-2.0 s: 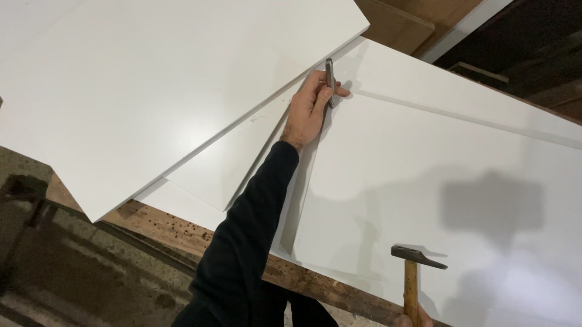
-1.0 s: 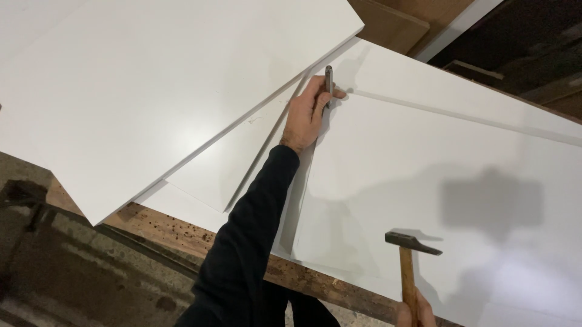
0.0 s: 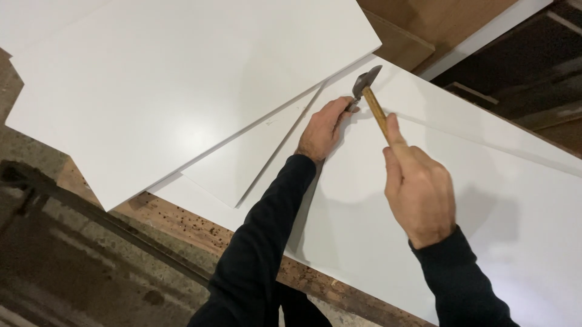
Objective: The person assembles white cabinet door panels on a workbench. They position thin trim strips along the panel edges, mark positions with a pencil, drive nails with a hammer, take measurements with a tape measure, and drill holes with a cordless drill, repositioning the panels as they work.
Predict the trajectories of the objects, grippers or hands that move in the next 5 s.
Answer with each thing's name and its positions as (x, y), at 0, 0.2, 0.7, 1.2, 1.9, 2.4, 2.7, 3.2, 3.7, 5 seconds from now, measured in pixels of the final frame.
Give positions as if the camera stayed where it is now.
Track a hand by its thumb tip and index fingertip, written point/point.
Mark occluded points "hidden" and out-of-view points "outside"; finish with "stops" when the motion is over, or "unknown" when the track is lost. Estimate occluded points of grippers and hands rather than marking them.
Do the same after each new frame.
wooden-handled hammer: (381, 118) (451, 158) (410, 273) (403, 287) (397, 293) (396, 293) (394, 291) (392, 288) (366, 208) (402, 317)
steel center punch: (353, 104) (344, 100) (320, 149) (322, 158) (321, 159) (321, 159) (320, 160) (320, 159) (327, 163) (304, 236)
left hand: (346, 112)/(352, 99) (340, 114)/(346, 104) (319, 155)/(325, 148) (321, 163)/(327, 157) (321, 163)/(326, 158) (320, 163)/(325, 159) (320, 163)/(325, 158) (319, 163)/(325, 158) (319, 172)/(325, 153) (305, 237)/(312, 228)
right hand: (396, 155)/(406, 119) (436, 195)/(462, 162) (405, 300)/(417, 281) (399, 317)/(410, 293) (396, 324)/(407, 299) (393, 323)/(403, 299) (392, 320)/(402, 297) (390, 317)/(401, 292) (373, 247)/(385, 211) outside/(415, 320)

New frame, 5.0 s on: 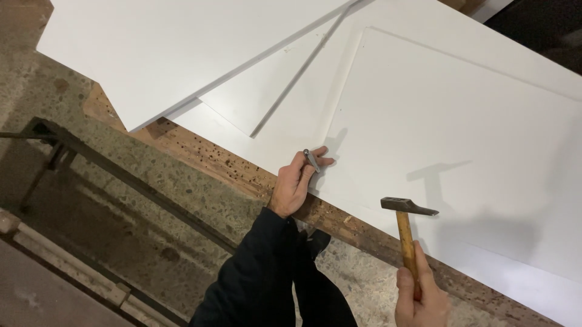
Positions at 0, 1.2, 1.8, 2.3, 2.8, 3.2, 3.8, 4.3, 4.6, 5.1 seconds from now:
wooden-handled hammer: (406, 243) (402, 251) (399, 249) (381, 217) (375, 213) (384, 214) (386, 217) (386, 222) stops
right hand: (403, 270)/(419, 244) (399, 277)/(414, 252) (397, 277)/(411, 251) (383, 249)/(400, 216) (379, 244)/(393, 211) (386, 243)/(402, 212) (388, 247)/(404, 215) stops

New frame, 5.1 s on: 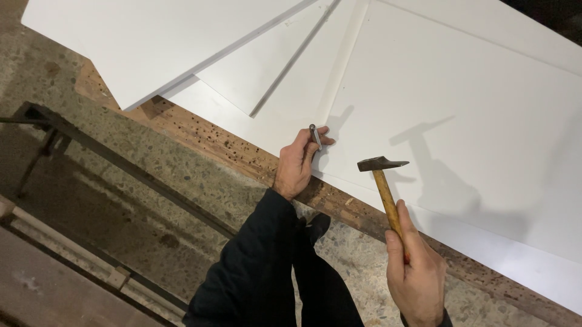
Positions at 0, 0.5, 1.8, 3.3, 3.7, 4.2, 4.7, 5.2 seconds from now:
wooden-handled hammer: (389, 205) (388, 202) (341, 167) (306, 93) stops
steel center punch: (316, 137) (317, 138) (250, 114) (270, 79) stops
small white rectangular panel: (489, 135) (489, 135) (489, 135) (489, 135) (489, 135) (443, 143) (446, 127) (446, 127)
left hand: (316, 140)/(324, 129) (314, 140)/(323, 129) (255, 124)/(253, 119) (439, 238)/(431, 214) (493, 208)/(499, 174) (511, 165)/(542, 105) (497, 195)/(527, 176) outside
right hand: (390, 232)/(406, 202) (391, 230)/(405, 200) (342, 206)/(358, 174) outside outside outside outside outside

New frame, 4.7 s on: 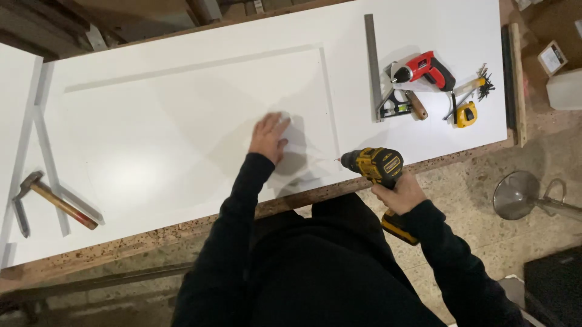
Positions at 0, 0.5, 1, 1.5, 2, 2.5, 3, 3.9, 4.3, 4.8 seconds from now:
yellow and black cordless drill: (385, 177) (384, 176) (383, 162) (378, 158) (378, 156) (372, 150) (367, 151) (370, 151) stops
left hand: (285, 143)/(287, 117) (359, 161)/(372, 145) (361, 158)/(366, 141) (363, 161)/(365, 143) (371, 155)/(366, 136) (376, 144)/(367, 136) (373, 149)/(364, 139) (371, 145)/(365, 136) stops
right hand: (376, 188)/(378, 188) (376, 186)/(379, 186) (379, 175)/(383, 170) (377, 174)/(385, 168) (375, 173)/(386, 172) (367, 167)/(381, 163) (368, 166)/(379, 155) (370, 169)/(384, 163) stops

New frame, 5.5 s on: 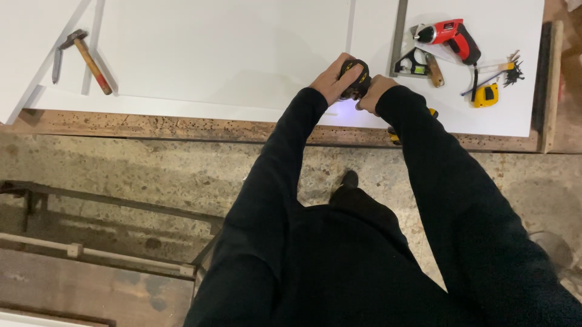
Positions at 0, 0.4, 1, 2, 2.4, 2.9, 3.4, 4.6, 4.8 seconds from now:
yellow and black cordless drill: (360, 84) (359, 85) (357, 84) (357, 83) (358, 84) (361, 84) (427, 132) (393, 24) (385, 28)
left hand: (359, 68)/(358, 67) (357, 69)/(357, 68) (357, 68)/(356, 65) (356, 66)/(356, 66) (356, 68)/(356, 67) (358, 65)/(357, 62) (328, 118)/(319, 94) (363, 25)/outside (360, 27)/(362, 1)
right hand: (358, 108)/(372, 109) (357, 109)/(372, 108) (357, 107)/(372, 105) (357, 107)/(371, 106) (356, 109)/(371, 105) (359, 109)/(375, 108) (406, 145)/(411, 131) (382, 50)/(399, 54) (379, 54)/(391, 54)

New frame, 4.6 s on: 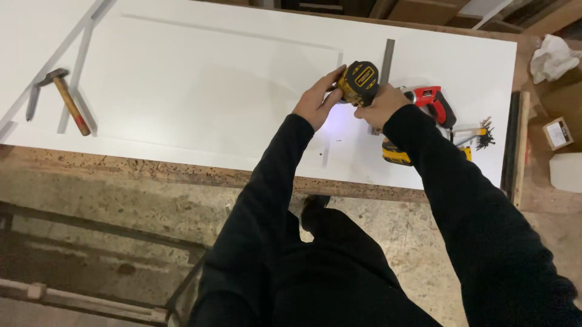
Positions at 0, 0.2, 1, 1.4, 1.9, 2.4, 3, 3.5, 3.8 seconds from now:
yellow and black cordless drill: (366, 94) (359, 95) (359, 94) (360, 95) (362, 94) (365, 75) stops
left hand: (338, 94)/(341, 69) (336, 93)/(338, 70) (338, 93)/(339, 72) (338, 93)/(340, 72) (357, 78)/(363, 57) (364, 52)/(366, 51) (361, 50)/(363, 49) stops
right hand: (356, 116)/(371, 119) (354, 116)/(365, 116) (354, 114)/(365, 115) (355, 114)/(364, 115) (359, 116)/(372, 118) (362, 98)/(376, 101) stops

